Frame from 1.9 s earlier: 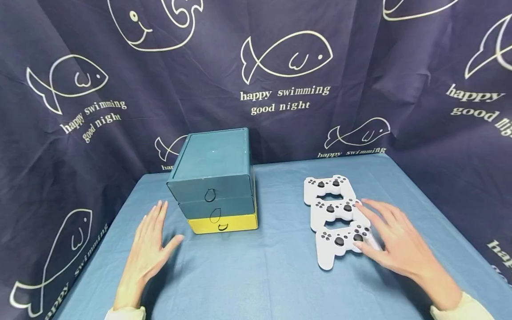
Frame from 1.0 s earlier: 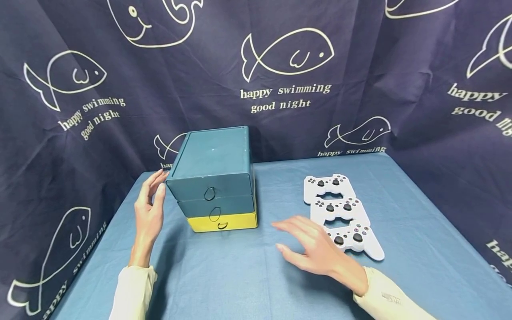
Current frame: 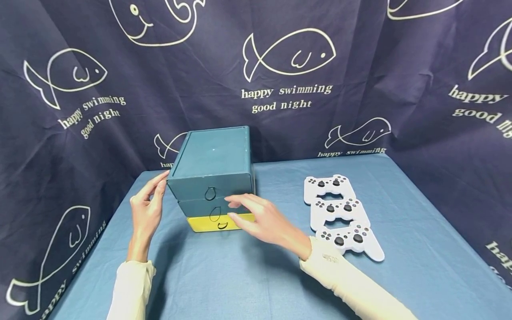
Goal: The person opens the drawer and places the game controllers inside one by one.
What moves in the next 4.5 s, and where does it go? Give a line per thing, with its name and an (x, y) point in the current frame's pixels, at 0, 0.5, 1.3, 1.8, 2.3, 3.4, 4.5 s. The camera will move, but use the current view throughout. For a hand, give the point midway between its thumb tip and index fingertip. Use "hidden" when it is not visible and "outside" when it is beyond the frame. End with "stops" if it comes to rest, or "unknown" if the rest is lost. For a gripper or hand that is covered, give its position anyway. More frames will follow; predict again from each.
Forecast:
teal plastic drawer with loop pull: (210, 187) (210, 187) (210, 187) (210, 190) (209, 193) (208, 201) (206, 209)
right hand: (232, 210) (214, 201) (209, 199) (208, 203) (207, 208) (206, 222) (204, 234)

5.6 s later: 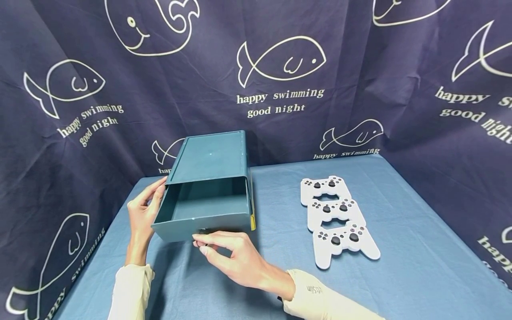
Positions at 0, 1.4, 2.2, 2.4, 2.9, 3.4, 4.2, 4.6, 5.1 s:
right hand: (202, 245) (203, 253) (202, 256) (202, 256) (202, 257) (205, 257) (239, 256) (266, 243) (302, 213)

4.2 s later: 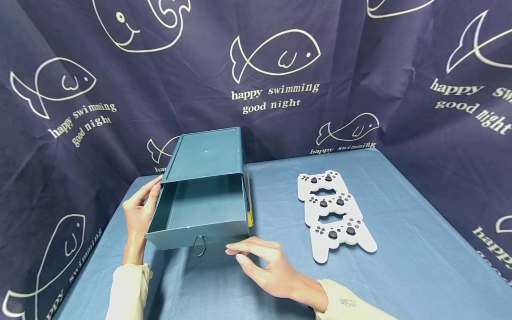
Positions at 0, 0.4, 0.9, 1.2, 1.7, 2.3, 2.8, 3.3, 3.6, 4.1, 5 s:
right hand: (237, 254) (263, 240) (299, 210) (317, 198) (333, 188) (344, 183) (346, 178) (347, 175) (347, 174) (348, 173) (344, 176)

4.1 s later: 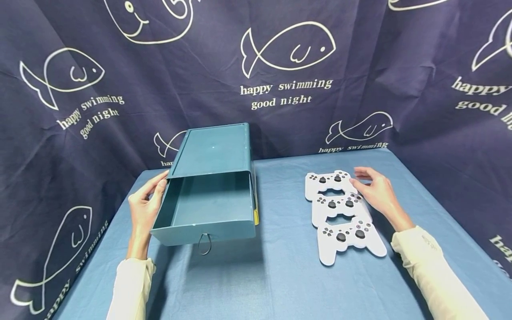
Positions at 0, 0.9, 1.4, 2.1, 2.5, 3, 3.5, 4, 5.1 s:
right hand: (359, 174) (354, 177) (353, 179) (351, 181) (351, 181) (350, 181) (350, 180) stops

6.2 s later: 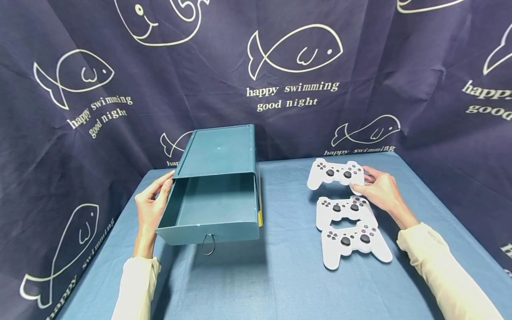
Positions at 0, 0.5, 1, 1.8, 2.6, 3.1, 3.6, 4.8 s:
white game controller: (338, 172) (332, 173) (325, 173) (310, 171) (290, 172) (269, 174) (253, 177) (229, 182)
right hand: (362, 175) (357, 175) (351, 176) (337, 172) (319, 172) (299, 173) (284, 176) (260, 180)

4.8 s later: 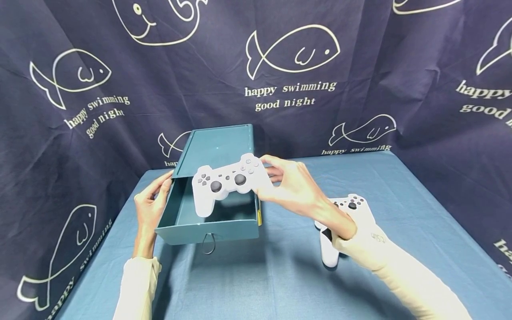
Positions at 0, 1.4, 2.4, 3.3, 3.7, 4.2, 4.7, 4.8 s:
white game controller: (229, 181) (222, 193) (217, 197) (211, 208) stops
right hand: (260, 179) (247, 190) (242, 192) (239, 201) (229, 248) (218, 255) (209, 254) (209, 254)

